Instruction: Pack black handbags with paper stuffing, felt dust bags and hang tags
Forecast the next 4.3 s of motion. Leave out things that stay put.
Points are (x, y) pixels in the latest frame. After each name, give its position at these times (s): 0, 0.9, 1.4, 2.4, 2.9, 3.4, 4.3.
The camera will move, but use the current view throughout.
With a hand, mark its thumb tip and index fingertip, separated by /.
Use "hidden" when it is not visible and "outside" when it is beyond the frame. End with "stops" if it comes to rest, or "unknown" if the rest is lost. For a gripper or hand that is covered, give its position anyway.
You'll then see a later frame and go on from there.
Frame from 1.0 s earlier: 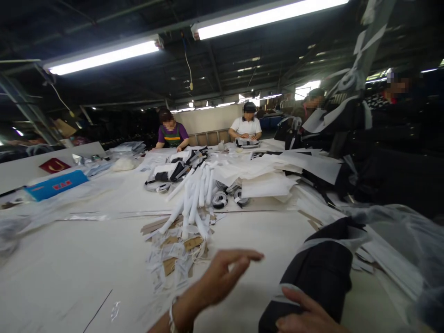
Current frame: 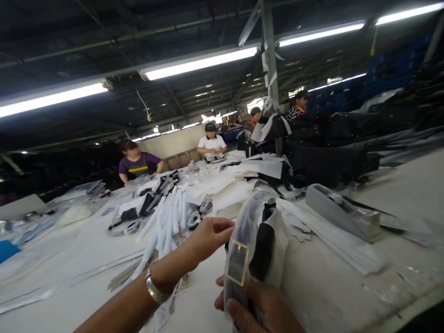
black handbag with wrapped handle: (258, 254) (265, 280) (236, 268) (227, 277) (228, 282) (227, 291) (222, 290)
coiled strap in plastic wrap: (213, 212) (237, 220) (219, 218) (218, 217) (227, 217) stops
brown cardboard strip: hidden hidden (282, 223) (241, 238) (234, 232) (222, 239) (226, 237)
left hand: (242, 228)/(244, 237) (238, 221)/(237, 218) (219, 224)/(215, 217) (218, 223)/(219, 221) (226, 229)/(228, 220) (229, 232)/(230, 227) (229, 235)/(220, 221)
right hand: (228, 303)/(217, 291) (272, 284)/(258, 274) (295, 235)/(293, 237) (259, 249)/(259, 259) (229, 236)/(221, 233) (227, 226)/(221, 231) (231, 235)/(221, 231)

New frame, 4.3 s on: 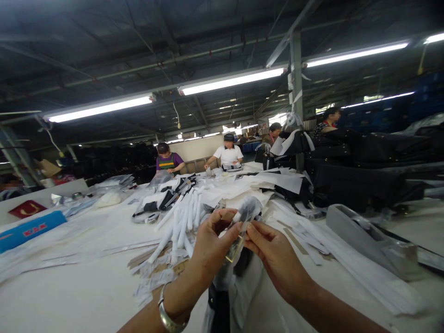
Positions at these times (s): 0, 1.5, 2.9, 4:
black handbag with wrapped handle: (234, 268) (246, 274) (246, 257) (238, 269)
left hand: (245, 225)/(237, 215) (239, 234)/(239, 214) (238, 219)/(225, 213) (248, 227)/(239, 218)
right hand: (247, 225)/(237, 222) (245, 225)/(248, 235) unknown

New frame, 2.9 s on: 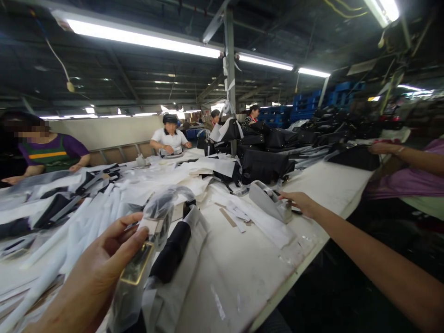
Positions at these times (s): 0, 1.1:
black handbag with wrapped handle: (166, 268) (148, 298)
coiled strap in plastic wrap: (160, 211) (173, 206)
brown cardboard strip: (153, 227) (163, 229)
left hand: (152, 225)/(142, 216) (166, 232)/(157, 221)

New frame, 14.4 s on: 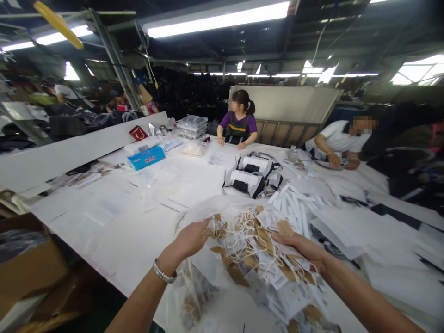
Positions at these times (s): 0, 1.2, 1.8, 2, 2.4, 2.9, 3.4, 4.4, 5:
large translucent plastic bag: (205, 273) (248, 213) hidden hidden hidden (246, 249) (230, 253) hidden outside
bunch of hang tags: (260, 252) hidden (397, 152) (389, 161) (377, 172) (377, 172) (377, 172) hidden hidden

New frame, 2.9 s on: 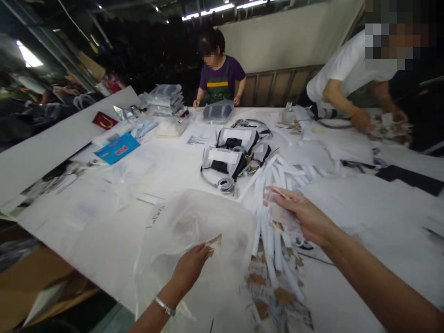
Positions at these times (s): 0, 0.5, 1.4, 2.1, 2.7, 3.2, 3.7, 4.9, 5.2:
large translucent plastic bag: (194, 259) (162, 276) hidden hidden hidden hidden hidden hidden hidden
left hand: (205, 257)/(211, 247) (181, 312)/(188, 294) unknown
right hand: (274, 196)/(268, 188) (218, 266)/(215, 252) outside outside outside outside outside outside outside

